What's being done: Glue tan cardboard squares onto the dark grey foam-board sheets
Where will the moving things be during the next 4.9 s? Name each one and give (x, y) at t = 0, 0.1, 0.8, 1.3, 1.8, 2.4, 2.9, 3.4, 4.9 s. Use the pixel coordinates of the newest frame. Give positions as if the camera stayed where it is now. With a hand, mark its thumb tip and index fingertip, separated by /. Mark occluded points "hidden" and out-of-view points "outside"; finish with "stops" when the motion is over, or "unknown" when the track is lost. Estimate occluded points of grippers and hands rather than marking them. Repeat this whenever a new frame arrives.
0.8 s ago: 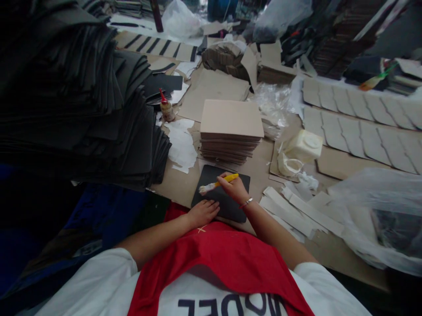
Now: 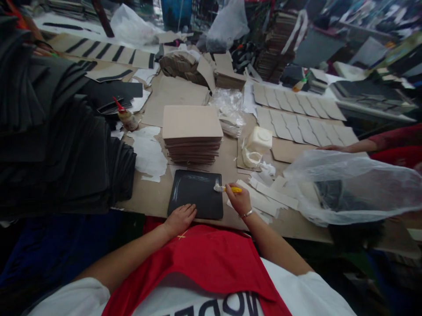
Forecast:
yellow-handled glue brush: (228, 189) (227, 199) (180, 97) (244, 121) (256, 136) (234, 205) (227, 195) (225, 194) (229, 184)
tan cardboard square: (192, 122) (192, 122) (192, 122) (193, 119) (184, 31) (200, 192) (197, 189) (194, 188) (198, 190)
left hand: (189, 216)/(196, 211) (189, 216)/(196, 212) (208, 141)/(207, 132) (203, 136)/(200, 129) (173, 76)/(171, 79) (172, 191)/(172, 194) (173, 186)/(173, 190) (174, 186)/(172, 191) (181, 190)/(187, 184)
right hand: (227, 186)/(226, 189) (226, 193)/(225, 197) (178, 91)/(182, 96) (245, 111)/(244, 119) (246, 135)/(247, 135) (227, 201)/(228, 200) (219, 199)/(219, 199) (219, 198)/(218, 198) (219, 191)/(222, 186)

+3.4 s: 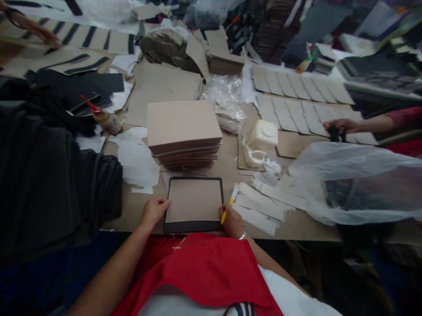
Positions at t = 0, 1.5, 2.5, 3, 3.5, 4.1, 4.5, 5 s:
yellow-handled glue brush: (229, 205) (234, 197) (272, 204) (257, 204) (254, 204) (260, 207) (253, 195) (228, 178)
white paper strip: hidden hidden hidden (267, 208) (264, 204) (264, 206) (221, 196) (196, 185)
left hand: (171, 200)/(169, 206) (178, 204)/(185, 195) (189, 211)/(186, 199) (192, 214)/(192, 212) (221, 216)/(224, 210) (244, 208)/(246, 204) (214, 194)/(206, 197) (175, 184)/(172, 181)
right hand: (222, 209)/(221, 209) (222, 207)/(225, 199) (261, 199)/(256, 191) (251, 212)/(246, 208) (250, 213)/(245, 207) (251, 211)/(247, 206) (241, 200)/(241, 195) (218, 184)/(220, 179)

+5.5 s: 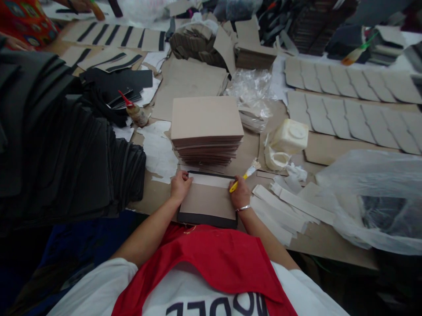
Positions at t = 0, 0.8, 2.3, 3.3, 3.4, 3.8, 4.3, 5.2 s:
yellow-handled glue brush: (243, 177) (224, 185) hidden (256, 211) (257, 209) (252, 203) (255, 191) (241, 191)
dark grey foam sheet: hidden hidden hidden (162, 224) (203, 216) (211, 205) stops
white paper strip: (210, 180) (209, 181) (194, 255) hidden hidden hidden hidden hidden
left hand: (191, 178)/(188, 174) (209, 199)/(208, 182) unknown
right hand: (232, 182)/(234, 177) (217, 195)/(215, 189) unknown

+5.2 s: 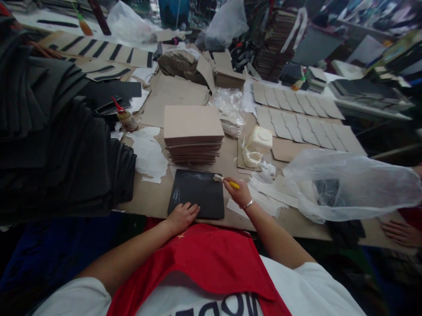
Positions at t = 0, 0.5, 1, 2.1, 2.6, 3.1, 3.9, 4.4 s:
yellow-handled glue brush: (227, 181) (251, 154) (194, 97) (272, 145) (240, 145) (278, 161) (360, 187) (289, 184)
tan cardboard square: (193, 121) (193, 121) (193, 121) (199, 119) (199, 126) (231, 144) (307, 149) (239, 174)
tan cardboard square: hidden hidden hidden hidden hidden hidden (220, 159) (196, 124)
left hand: (195, 217)/(202, 210) (210, 195)/(214, 187) (209, 140)/(207, 133) (204, 134)/(200, 135) (181, 140)/(179, 144) (215, 173)/(215, 159) (205, 162)/(204, 161) (176, 137)/(169, 136)
right hand: (225, 184)/(224, 184) (244, 152)/(238, 153) (195, 90)/(194, 94) (269, 144)/(262, 138) (226, 143)/(231, 143) (264, 156)/(273, 157) (344, 174)/(354, 178) (275, 182)/(283, 179)

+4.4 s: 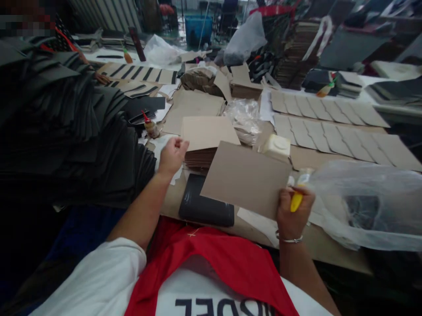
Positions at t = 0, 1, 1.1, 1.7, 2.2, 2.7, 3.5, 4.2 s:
yellow-handled glue brush: (299, 193) (238, 190) (238, 190) (237, 190) (239, 186) (219, 177) (282, 193) (265, 192)
tan cardboard square: (247, 179) (207, 193) stops
left hand: (189, 143)/(184, 142) (188, 187)/(186, 193) (188, 187)/(186, 193) (189, 188)/(186, 194) (189, 188)/(183, 191) (201, 202)/(204, 196) (201, 206)/(203, 200) (230, 200)/(228, 186)
right hand: (284, 190)/(293, 188) (230, 193)/(232, 192) (230, 193)/(231, 191) (231, 194)/(230, 192) (229, 193)/(232, 189) (219, 172)/(218, 176) (274, 192)/(271, 186) (256, 193)/(255, 191)

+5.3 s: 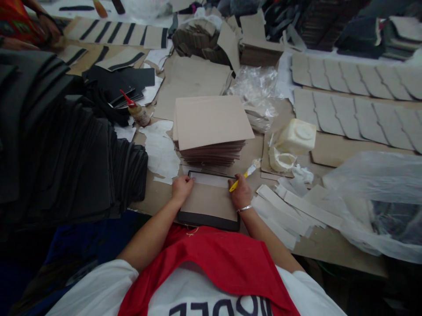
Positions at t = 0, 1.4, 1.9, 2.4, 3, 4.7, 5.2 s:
yellow-handled glue brush: (243, 177) hidden (287, 312) (251, 208) hidden (321, 143) (285, 197)
tan cardboard square: (213, 120) (213, 120) (213, 120) (213, 120) (213, 120) (208, 123) (198, 114)
white paper strip: (210, 180) outside outside hidden hidden hidden hidden

